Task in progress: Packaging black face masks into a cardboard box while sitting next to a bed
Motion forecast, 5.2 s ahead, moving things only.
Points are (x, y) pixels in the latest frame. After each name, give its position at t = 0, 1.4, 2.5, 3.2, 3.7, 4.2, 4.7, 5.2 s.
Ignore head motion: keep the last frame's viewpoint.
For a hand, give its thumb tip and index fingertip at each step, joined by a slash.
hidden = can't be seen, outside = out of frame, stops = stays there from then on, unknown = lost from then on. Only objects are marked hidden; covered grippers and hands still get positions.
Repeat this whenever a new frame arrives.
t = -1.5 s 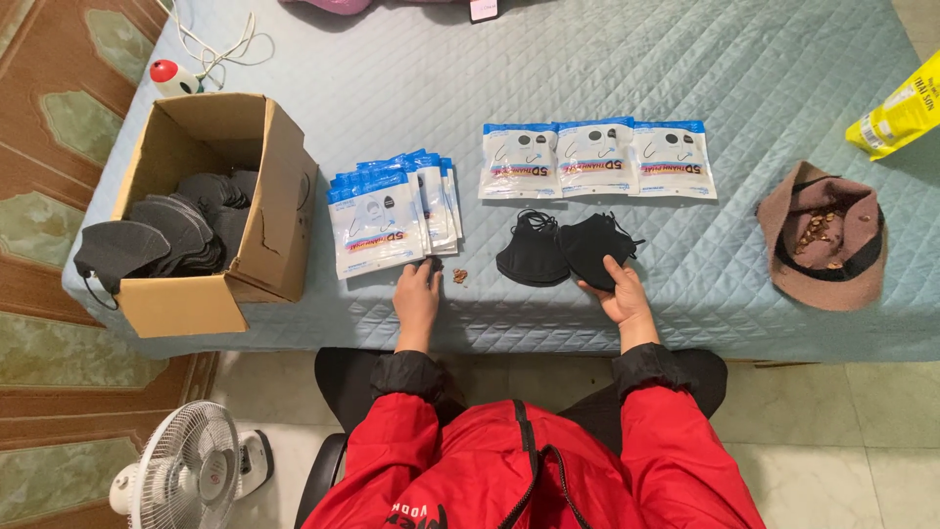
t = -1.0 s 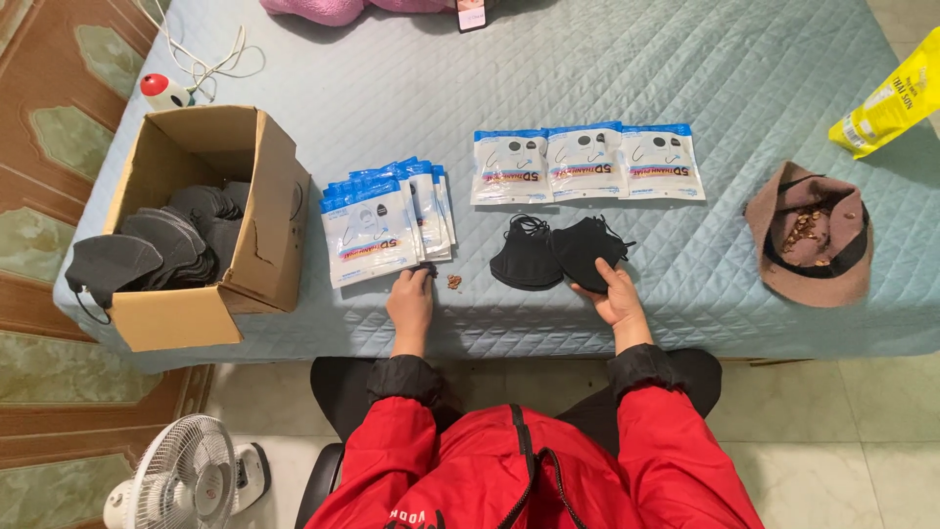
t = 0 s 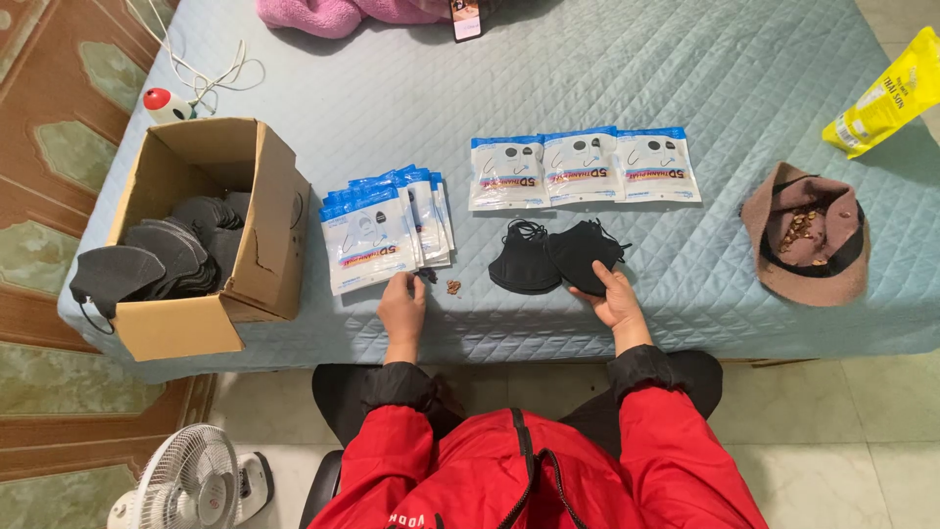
bunch of black face masks: (583, 256) (587, 258) (574, 260) (573, 261) (595, 253) (588, 255) (574, 261) (555, 267)
black face mask: hidden hidden hidden (560, 262) (537, 235) (526, 260) stops
left hand: (415, 279)/(414, 282) (576, 266)/(578, 248) (541, 269)/(538, 246) (532, 265)/(533, 259) (498, 240)/(496, 234) (492, 263)/(494, 253) (502, 271)/(496, 248) (529, 292)/(512, 242)
right hand: (593, 258)/(587, 256) (597, 254)/(588, 259) (582, 262)/(576, 261) (584, 260)/(575, 260) (604, 255)/(597, 255) (600, 256)/(594, 256) (586, 262)/(578, 260) (569, 269)/(562, 265)

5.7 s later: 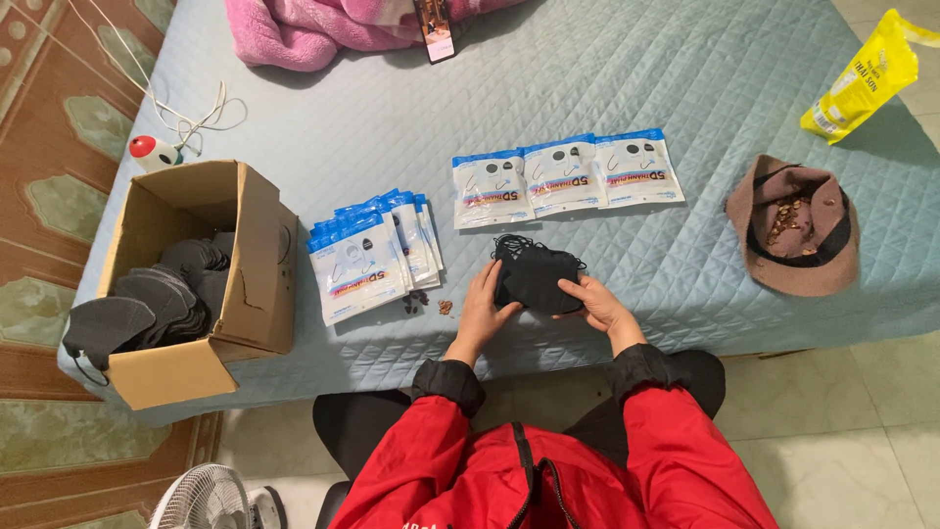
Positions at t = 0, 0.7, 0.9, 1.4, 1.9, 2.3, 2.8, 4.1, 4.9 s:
bunch of black face masks: (543, 279) (558, 274) (557, 273) (553, 275) (560, 275) (580, 262) (576, 264) stops
black face mask: hidden hidden hidden hidden (549, 277) (517, 250) (520, 276) stops
left hand: (520, 304)/(501, 259) (521, 305)/(499, 258) (519, 299)/(494, 256) (530, 285)/(513, 254) (522, 281)/(519, 275) (480, 265)/(477, 260) (488, 283)/(487, 273) stops
right hand: (557, 280)/(551, 278) (575, 269)/(566, 275) (572, 273)/(563, 279) (567, 278)/(560, 276) (565, 276)/(560, 272) (588, 263)/(581, 263) (586, 266)/(581, 263) stops

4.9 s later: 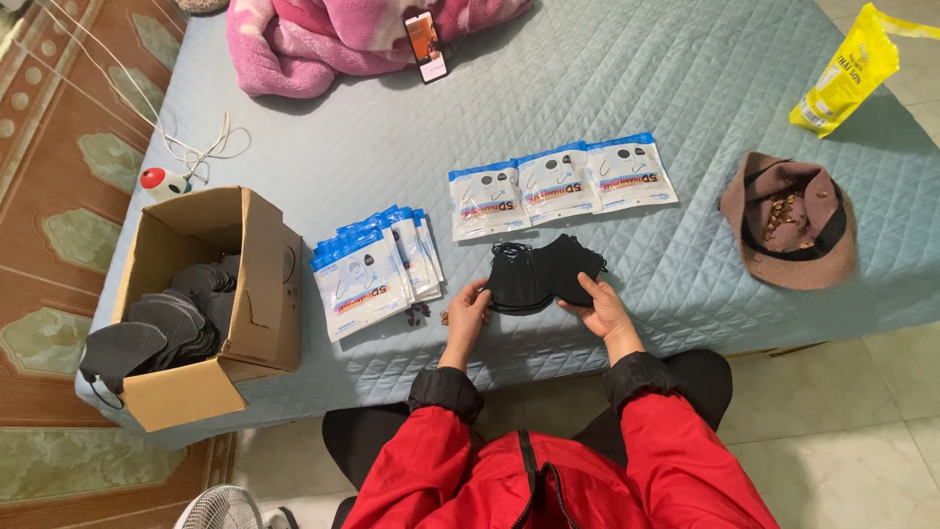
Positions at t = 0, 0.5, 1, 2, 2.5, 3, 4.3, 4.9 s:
left hand: (489, 291)/(488, 279) (489, 290)/(488, 280) (489, 290)/(488, 279) (488, 290)/(487, 279) (485, 284)/(483, 273) (528, 284)/(518, 261) (523, 285)/(524, 276) (500, 276)/(499, 272)

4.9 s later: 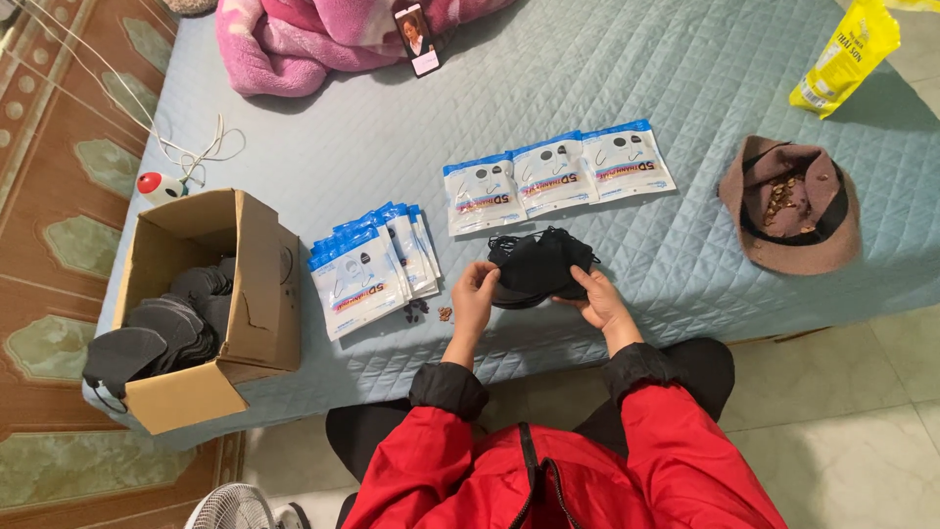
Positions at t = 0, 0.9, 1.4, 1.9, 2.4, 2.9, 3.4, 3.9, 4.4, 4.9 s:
black face mask: (532, 266) (517, 276) (514, 276) (517, 296) hidden hidden hidden hidden hidden hidden
black face mask: hidden hidden hidden hidden (537, 272) (532, 269) (512, 266) (514, 273) stops
left hand: (496, 272)/(495, 268) (485, 287)/(487, 279) (485, 286)/(486, 276) (512, 276)/(503, 255) (512, 282)/(509, 268) (498, 276)/(499, 268) (481, 280)/(482, 274) (486, 288)/(487, 276) stops
right hand: (570, 266)/(566, 267) (582, 259)/(577, 258) (576, 265)/(571, 258) (560, 275)/(557, 265) (558, 276)/(556, 266) (564, 272)/(561, 263) (590, 257)/(588, 254) (579, 264)/(577, 261) stops

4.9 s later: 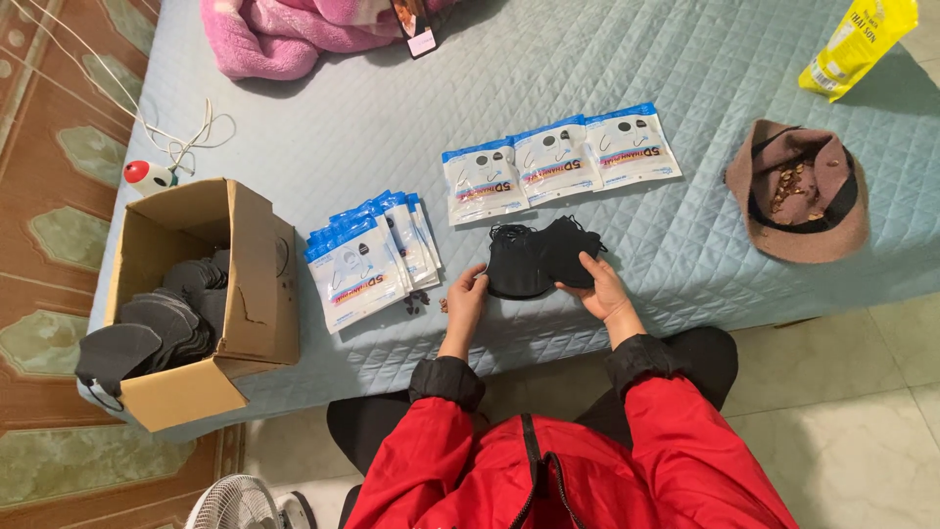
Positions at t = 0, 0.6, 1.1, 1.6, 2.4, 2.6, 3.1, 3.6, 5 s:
black face mask: hidden hidden (543, 256) (540, 261) (518, 264) (519, 263) (516, 265) (514, 269) hidden
left hand: (484, 276)/(484, 264) (516, 269)/(506, 246) (523, 269)/(518, 258) (506, 268)/(506, 262) (487, 274)/(485, 267) (487, 275)/(485, 267) (487, 275)/(484, 263) (497, 268)/(494, 253) (499, 269)/(498, 264)
right hand: (579, 250)/(574, 247) (565, 259)/(558, 258) (559, 261)/(555, 259) (565, 256)/(560, 257) (583, 247)/(579, 246) (582, 250)/(577, 247) (582, 247)/(573, 250) (567, 258)/(561, 261) (562, 258)/(558, 251)

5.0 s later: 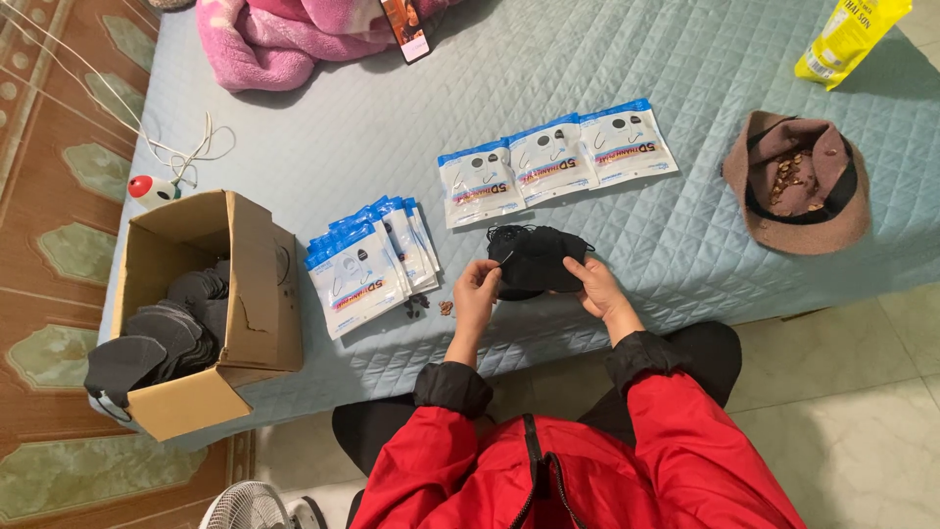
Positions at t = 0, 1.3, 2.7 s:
left hand: (497, 271)/(496, 267) (482, 275)/(484, 266) (482, 476)/(540, 474)
right hand: (560, 258)/(556, 251) (579, 245)/(575, 241) (574, 254)/(563, 251)

